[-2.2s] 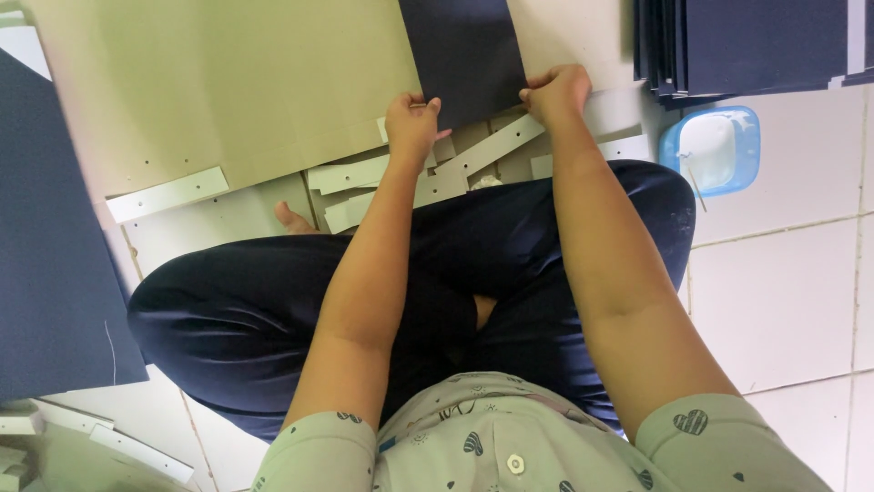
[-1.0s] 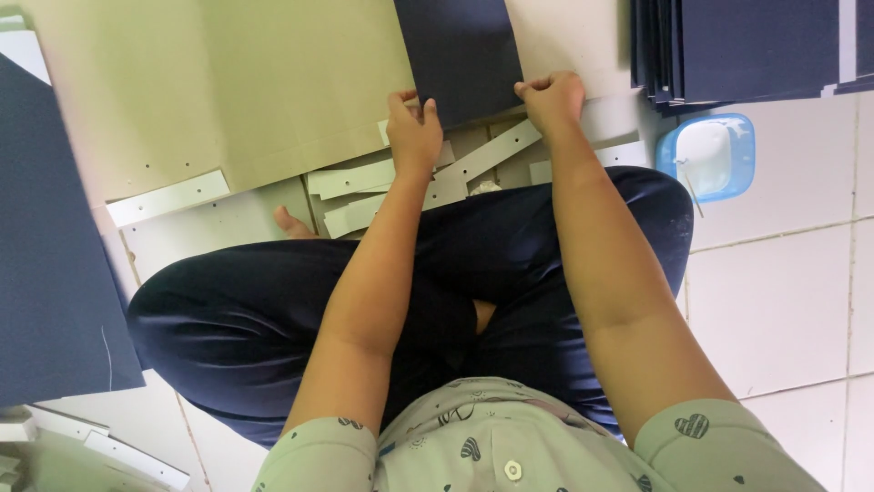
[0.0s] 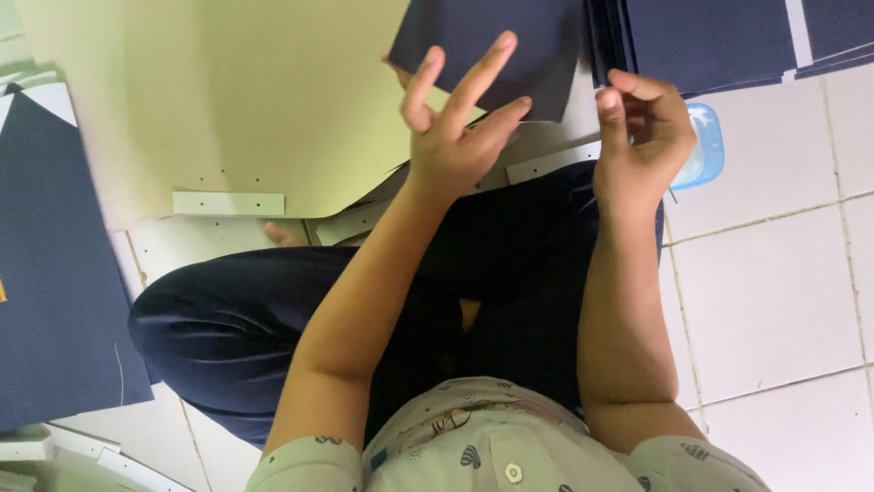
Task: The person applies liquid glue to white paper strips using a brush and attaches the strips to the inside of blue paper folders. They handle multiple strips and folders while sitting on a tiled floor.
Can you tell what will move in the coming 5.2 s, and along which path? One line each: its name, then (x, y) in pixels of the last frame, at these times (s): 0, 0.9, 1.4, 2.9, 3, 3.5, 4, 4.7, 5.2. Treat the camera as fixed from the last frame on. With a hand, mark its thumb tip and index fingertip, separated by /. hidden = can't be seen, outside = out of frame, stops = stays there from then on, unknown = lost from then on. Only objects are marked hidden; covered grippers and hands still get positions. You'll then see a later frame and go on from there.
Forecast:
navy POLO paper folder with tan inside: (355, 75) (262, 87) (329, 127) (311, 100) (294, 98) (205, 97) (157, 105) (226, 95) (268, 101)
left hand: (529, 90)/(529, 107) (294, 142)/(270, 78) (319, 169)/(240, 86) (310, 185)/(299, 179) (292, 155)/(307, 135) (240, 151)/(116, 64) (164, 154)/(201, 165) (229, 97)/(244, 104) (128, 124)/(180, 139)
right hand: (609, 87)/(614, 79) (323, 109)/(334, 118) (374, 218)/(367, 153) (308, 156)/(322, 96) (299, 177)/(311, 118) (258, 146)/(270, 116) (220, 156)/(241, 145) (318, 92)/(308, 131) (439, 40)/(410, 73)

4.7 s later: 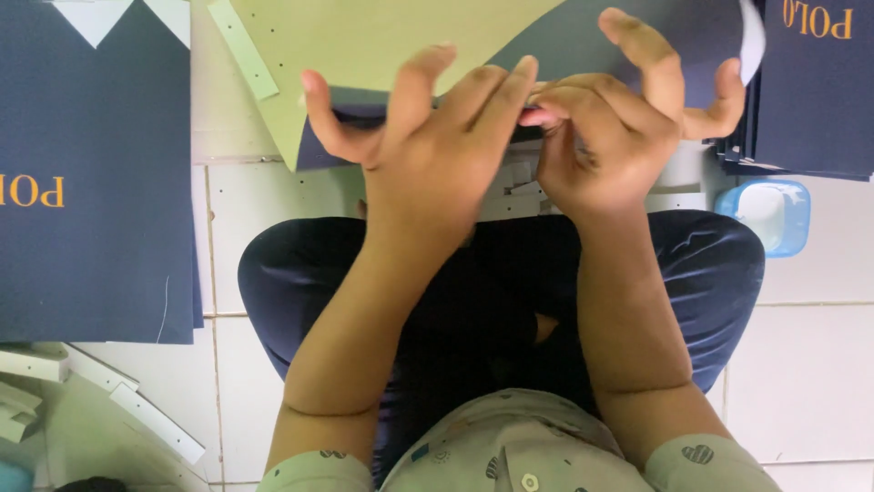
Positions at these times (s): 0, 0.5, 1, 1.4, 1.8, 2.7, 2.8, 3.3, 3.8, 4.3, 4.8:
navy POLO paper folder with tan inside: (485, 61) (498, 79) (474, 82) (470, 75) (450, 89) (438, 94) (436, 95) (449, 82) (451, 92) (508, 70) (534, 95)
left hand: (506, 65)/(521, 75) (397, 65)/(448, 94) (489, 104)/(534, 142) (413, 99)/(485, 121) (560, 123)/(579, 134) (518, 129)/(557, 150) (525, 133)/(551, 158) (364, 120)/(406, 123) (530, 132)/(509, 170) (453, 162)/(435, 168) (629, 229)/(622, 237)
right hand: (569, 81)/(529, 116) (672, 61)/(627, 84) (584, 85)/(578, 107) (749, 60)/(700, 89) (633, 131)/(610, 143) (604, 181)/(632, 99) (622, 136)/(618, 126) outside (589, 112)/(537, 140) (819, 43)/(755, 46) (728, 103)/(736, 80)

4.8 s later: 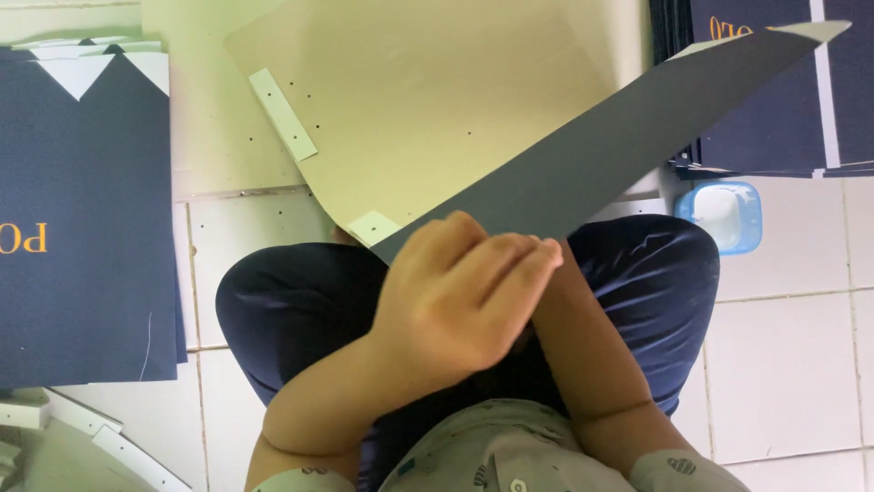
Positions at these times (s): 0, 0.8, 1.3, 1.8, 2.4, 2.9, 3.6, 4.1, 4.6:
navy POLO paper folder with tan inside: (492, 123) (493, 110) (472, 106) (435, 105) (435, 105) (416, 96) (423, 98) (424, 84) (544, 92)
left hand: (555, 238)/(548, 246) (602, 257)/(626, 259) (606, 240)/(604, 245) (507, 180)/(510, 178) (197, 164)/(201, 158) (181, 154)/(182, 145) (163, 131)/(182, 142) (188, 112)/(198, 124) (396, 109)/(367, 102)
right hand: (654, 122)/(663, 100) (680, 131)/(653, 82) (660, 131)/(686, 79) (529, 158)/(522, 151) (233, 172)/(222, 177) (275, 177)/(270, 166) (287, 157)/(281, 152) (410, 87)/(415, 82) (602, 181)/(607, 180)

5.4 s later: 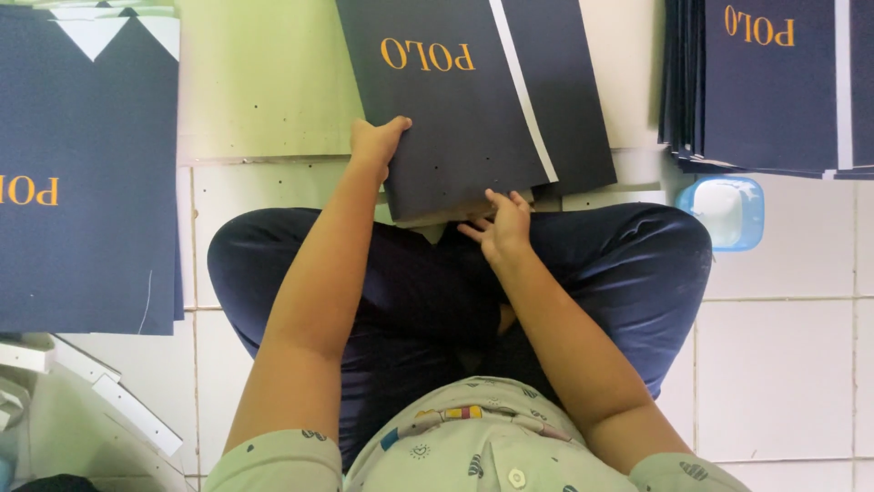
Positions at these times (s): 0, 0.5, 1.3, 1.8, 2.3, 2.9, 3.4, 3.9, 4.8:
navy POLO paper folder with tan inside: (471, 82) (417, 62) (435, 85) (442, 91) (441, 85) (446, 95) stops
left hand: (412, 119)/(371, 125) (377, 85)/(365, 111) (519, 115)/(503, 23) (485, 111)/(511, 71) (529, 127)/(544, 86) (523, 152)/(550, 133) (534, 132)/(560, 99) (563, 129)/(569, 117) (570, 147)/(572, 146)
right hand: (488, 190)/(514, 194) (454, 192)/(484, 151) (583, 77)/(635, 35) (600, 109)/(623, 83) (587, 114)/(606, 98) (576, 162)/(592, 118) (584, 143)/(593, 121) (579, 136)/(590, 126) (606, 134)/(584, 155)

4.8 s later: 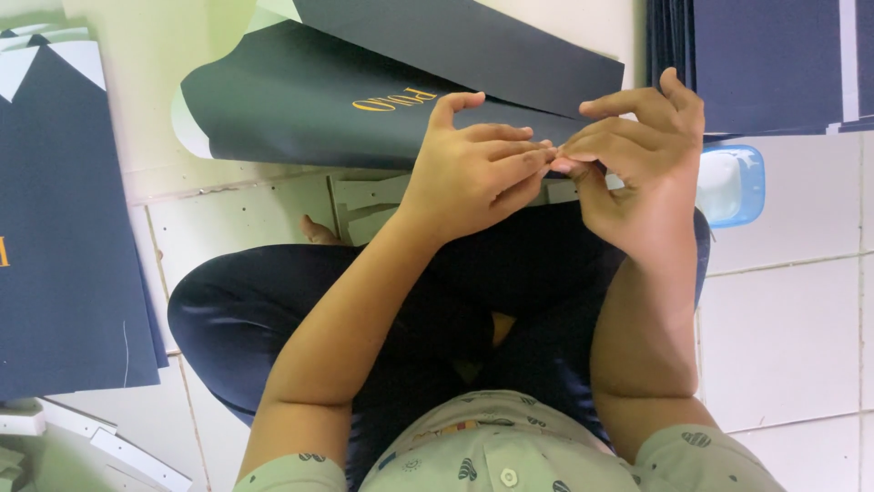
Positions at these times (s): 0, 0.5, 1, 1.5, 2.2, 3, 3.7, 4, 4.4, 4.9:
navy POLO paper folder with tan inside: (403, 93) (434, 93) (423, 94) (427, 89) (457, 77) (478, 68) (398, 88) (424, 78) (476, 40) (401, 61)
left hand: (547, 163)/(550, 160) (519, 133)/(515, 126) (488, 111)/(507, 111) (475, 101)/(489, 120) (402, 78)/(413, 96) (228, 122)/(190, 56) (189, 115)/(229, 68) (215, 61)/(218, 81) (167, 82)/(121, 112) (267, 93)/(258, 117)
right hand: (587, 142)/(563, 171) (673, 111)/(645, 128) (634, 103)/(600, 106) (549, 96)/(527, 121) (476, 70)/(454, 96) (568, 59)/(536, 79) (631, 78)/(614, 72) (691, 79)/(676, 67) (729, 85)/(713, 76) (413, 214)/(396, 173)

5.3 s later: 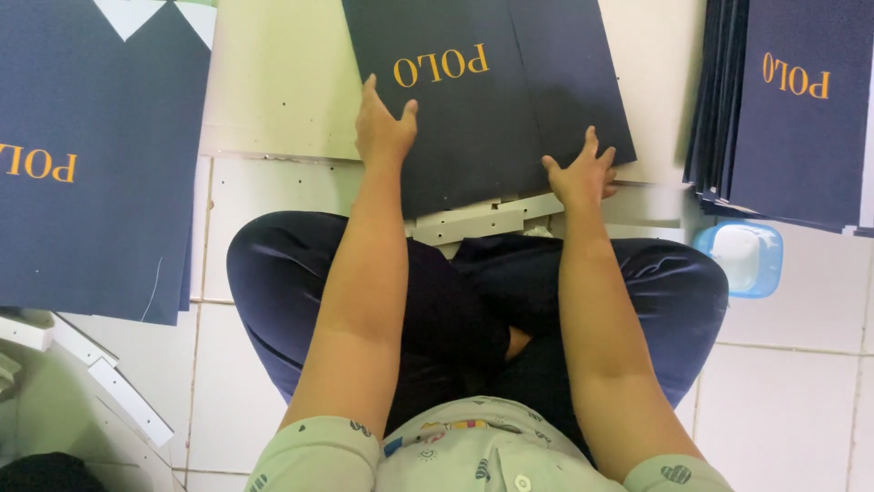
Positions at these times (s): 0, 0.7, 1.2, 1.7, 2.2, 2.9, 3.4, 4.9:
navy POLO paper folder with tan inside: (485, 75) (471, 74) (482, 69) (476, 71) (479, 72) (480, 71) (481, 71) (503, 70)
left hand: (411, 103)/(369, 79) (490, 205)/(493, 161) (478, 145)/(477, 148) (381, 122)/(381, 118) (440, 119)/(448, 117) (502, 209)/(509, 173) (498, 211)/(517, 180) (387, 114)/(393, 113)
right hand: (545, 160)/(593, 131) (526, 175)/(559, 140) (622, 137)/(623, 128) (554, 147)/(553, 147) (530, 158)/(533, 152) (523, 175)/(529, 172) (559, 144)/(566, 129) (587, 135)/(600, 155)

